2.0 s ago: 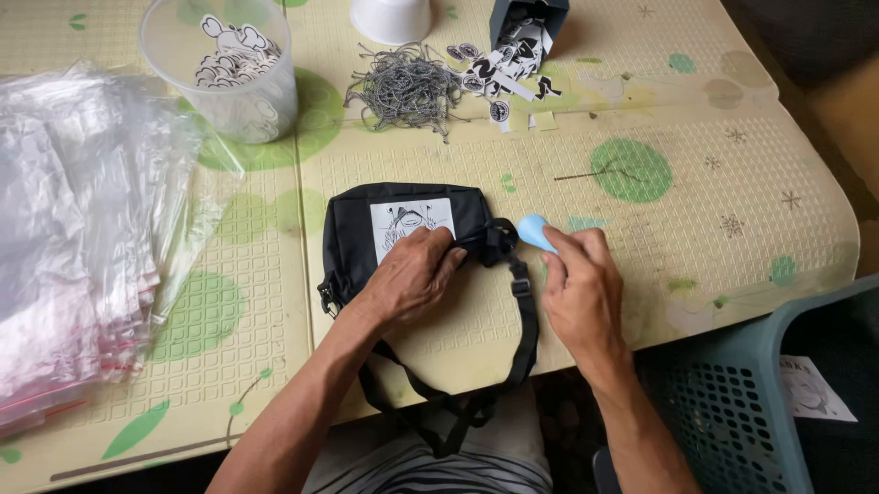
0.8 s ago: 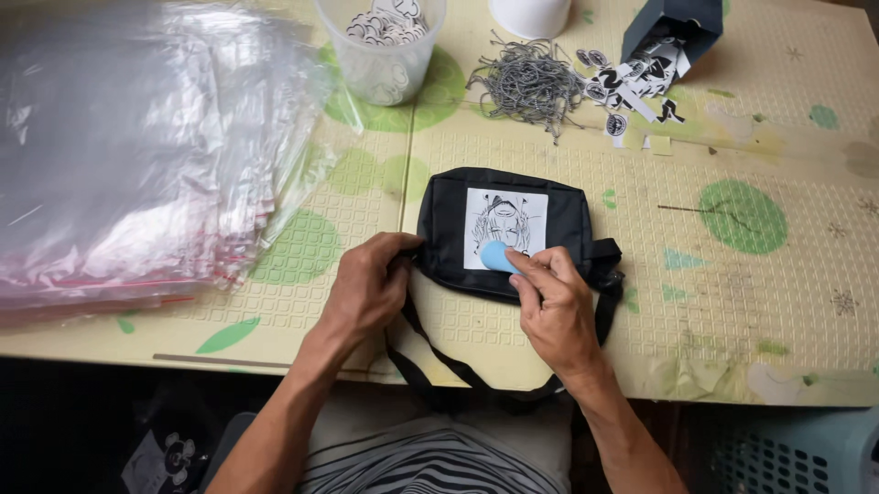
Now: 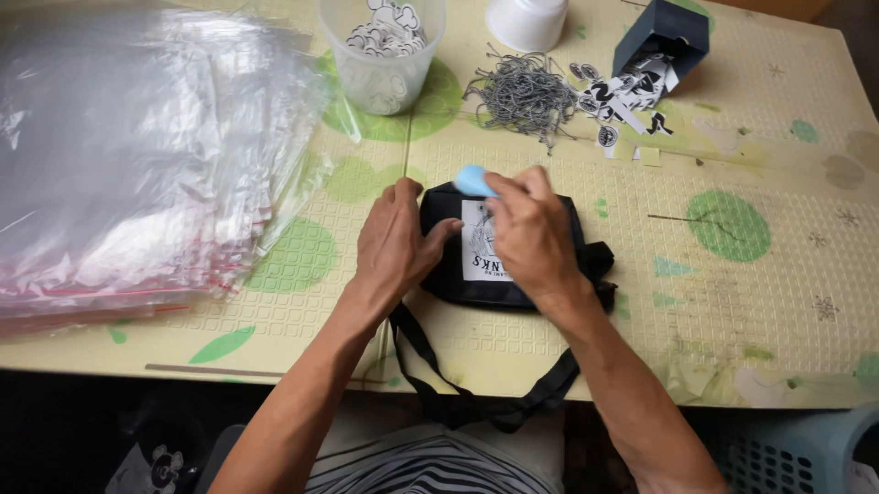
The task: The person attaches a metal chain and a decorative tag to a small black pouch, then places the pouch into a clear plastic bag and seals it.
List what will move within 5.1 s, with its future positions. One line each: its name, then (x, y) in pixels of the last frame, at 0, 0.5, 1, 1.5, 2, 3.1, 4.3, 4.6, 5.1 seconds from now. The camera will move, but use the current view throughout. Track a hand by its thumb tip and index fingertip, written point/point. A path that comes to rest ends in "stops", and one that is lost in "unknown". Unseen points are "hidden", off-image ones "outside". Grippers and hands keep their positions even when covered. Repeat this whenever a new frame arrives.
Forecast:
small light blue brush: (492, 189) (564, 173) (458, 209) (495, 169) (655, 193) (613, 261) (613, 296) (614, 312) (536, 316)
left hand: (458, 227)/(419, 194) (439, 211)/(453, 203) (463, 240)/(464, 228) (476, 242)/(458, 225) (426, 201)/(440, 164) (543, 218)/(533, 200) (485, 305)/(497, 302) (499, 249)/(487, 250) (496, 232)/(476, 244)
right hand: (491, 200)/(483, 180) (571, 187)/(562, 166) (463, 208)/(449, 208) (500, 170)/(488, 167) (657, 204)/(652, 183) (621, 262)/(603, 256) (617, 303)/(609, 280) (618, 329)/(619, 293) (540, 334)/(537, 313)

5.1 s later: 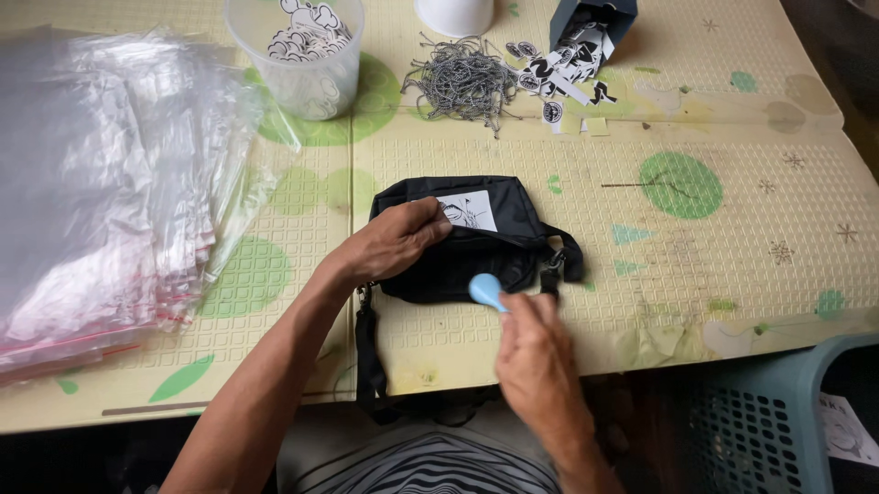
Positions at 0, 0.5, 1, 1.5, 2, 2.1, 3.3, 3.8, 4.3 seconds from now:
black pouch with white printed patch and strap: (456, 236) (457, 234) (459, 216) (461, 220) stops
small light blue brush: (500, 302) (550, 292) (629, 231) (629, 239) stops
left hand: (447, 224)/(429, 239) (446, 232)/(433, 244) (464, 236)/(459, 238) (459, 235)/(455, 240) (441, 218)/(450, 222) (428, 216)/(437, 219) (395, 218)/(399, 247) (393, 229)/(400, 248) (391, 256)/(406, 256)
right hand: (506, 320)/(501, 299) (559, 311)/(554, 287) (626, 238)/(633, 227) (545, 276)/(548, 261) (520, 275)/(530, 263) (519, 276)/(529, 265) (385, 268)/(382, 249) (388, 267)/(381, 264) (422, 292)/(422, 294)

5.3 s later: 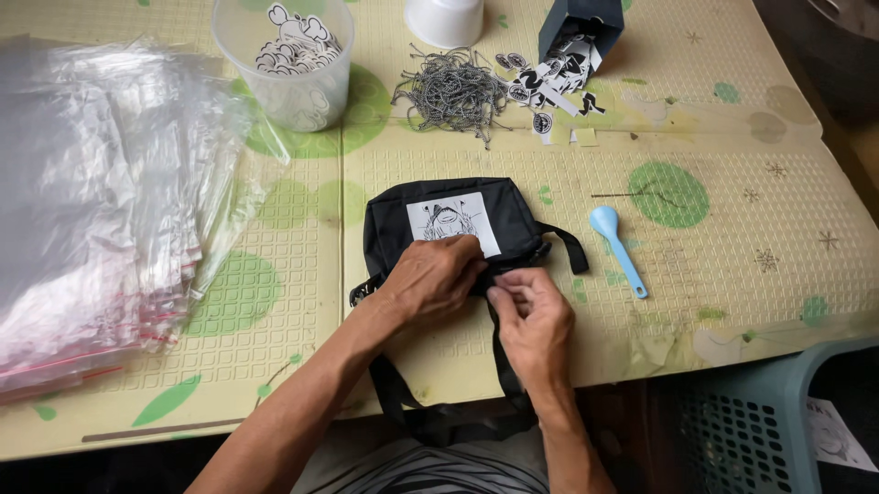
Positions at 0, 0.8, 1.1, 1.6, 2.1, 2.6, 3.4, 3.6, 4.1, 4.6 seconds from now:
left hand: (477, 267)/(474, 262) (498, 278)/(490, 263) (501, 280)/(484, 257) (493, 277)/(487, 254) (503, 268)/(480, 262) (502, 276)/(493, 272) (494, 273)/(483, 255) (492, 276)/(495, 266) (492, 282)/(492, 263) (488, 272)/(495, 270)
right hand: (493, 288)/(502, 280) (525, 255)/(544, 236) (482, 343)/(491, 317) (542, 454)/(521, 426) (514, 309)/(511, 309) (520, 237)/(537, 225) (509, 286)/(515, 282) (529, 261)/(552, 252) (528, 256)/(548, 227) (493, 292)/(498, 279)

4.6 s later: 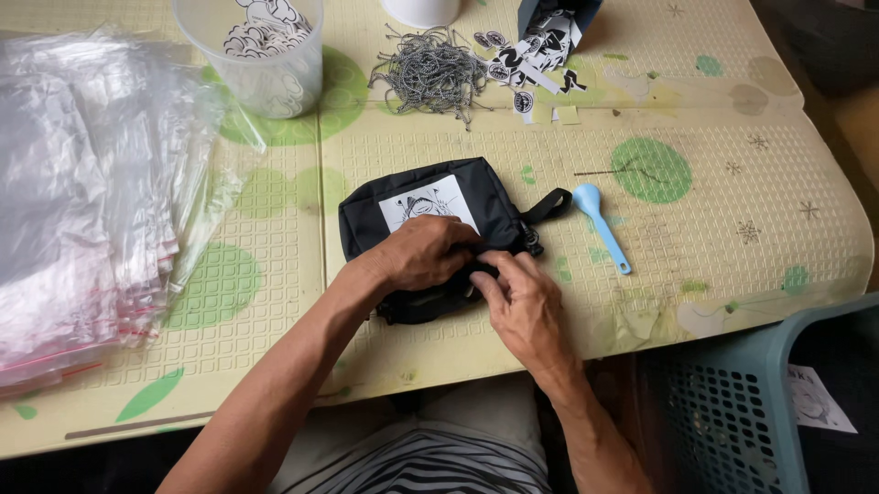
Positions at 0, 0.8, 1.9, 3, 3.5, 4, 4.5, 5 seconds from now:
black pouch with white printed patch and strap: (431, 226) (430, 227) (428, 232) (416, 234) (407, 235) stops
left hand: (469, 254)/(477, 252) (466, 300)/(480, 254) (440, 293)/(444, 253) (413, 294)/(426, 276) (446, 284)/(463, 268) (461, 270)/(456, 270) (457, 274)/(460, 274) (453, 280)/(462, 277)
right hand: (474, 274)/(480, 261) (484, 269)/(521, 260) (450, 285)/(456, 275) (500, 268)/(505, 273) (481, 275)/(507, 270) (511, 258)/(510, 256) (496, 267)/(499, 256) (495, 257)/(496, 253)

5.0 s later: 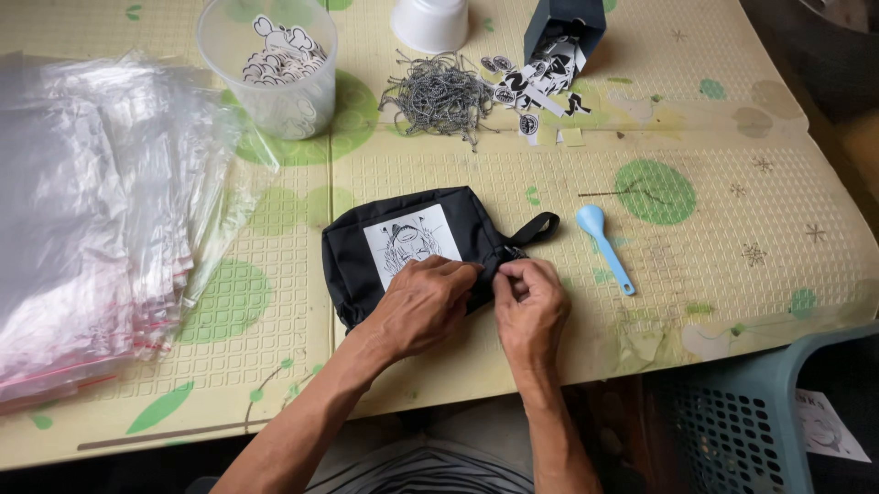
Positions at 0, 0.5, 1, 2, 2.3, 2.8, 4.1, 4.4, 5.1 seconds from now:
right hand: (500, 275)/(501, 272) (505, 272)/(513, 268) (477, 298)/(497, 281) (502, 288)/(501, 294) (491, 291)/(493, 295) (509, 296)/(512, 287) (493, 294)/(491, 294) (494, 292)/(496, 294) (489, 291)/(481, 294)

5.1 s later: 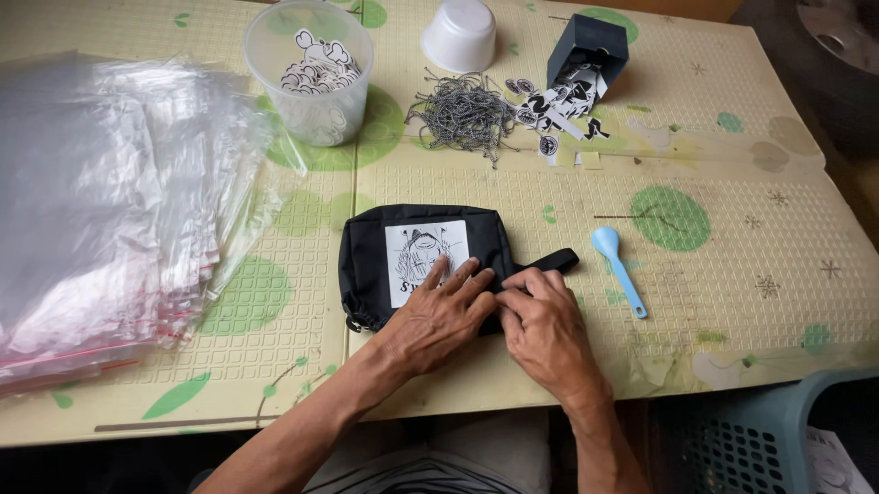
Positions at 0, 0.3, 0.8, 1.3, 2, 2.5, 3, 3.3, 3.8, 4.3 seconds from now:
thin gray metal chain: hidden hidden hidden hidden hidden hidden (459, 140) (425, 158) (462, 161) (495, 150)
left hand: (469, 316)/(486, 301) (482, 319)/(482, 295) (461, 229)/(457, 209) (452, 190)/(444, 190) (433, 151)/(428, 162) (417, 138)/(419, 150) (397, 128)/(405, 140) (396, 126)/(403, 139) (412, 122)/(417, 112) (405, 133)/(405, 126)
right hand: (504, 304)/(495, 307) (522, 179)/(514, 183) (495, 138)/(495, 139) (512, 120)/(511, 123) (519, 121)/(496, 108) (494, 129)/(482, 123) (475, 128)/(471, 126) (443, 157)/(451, 159) (465, 133)/(469, 152) (504, 114)/(494, 109)

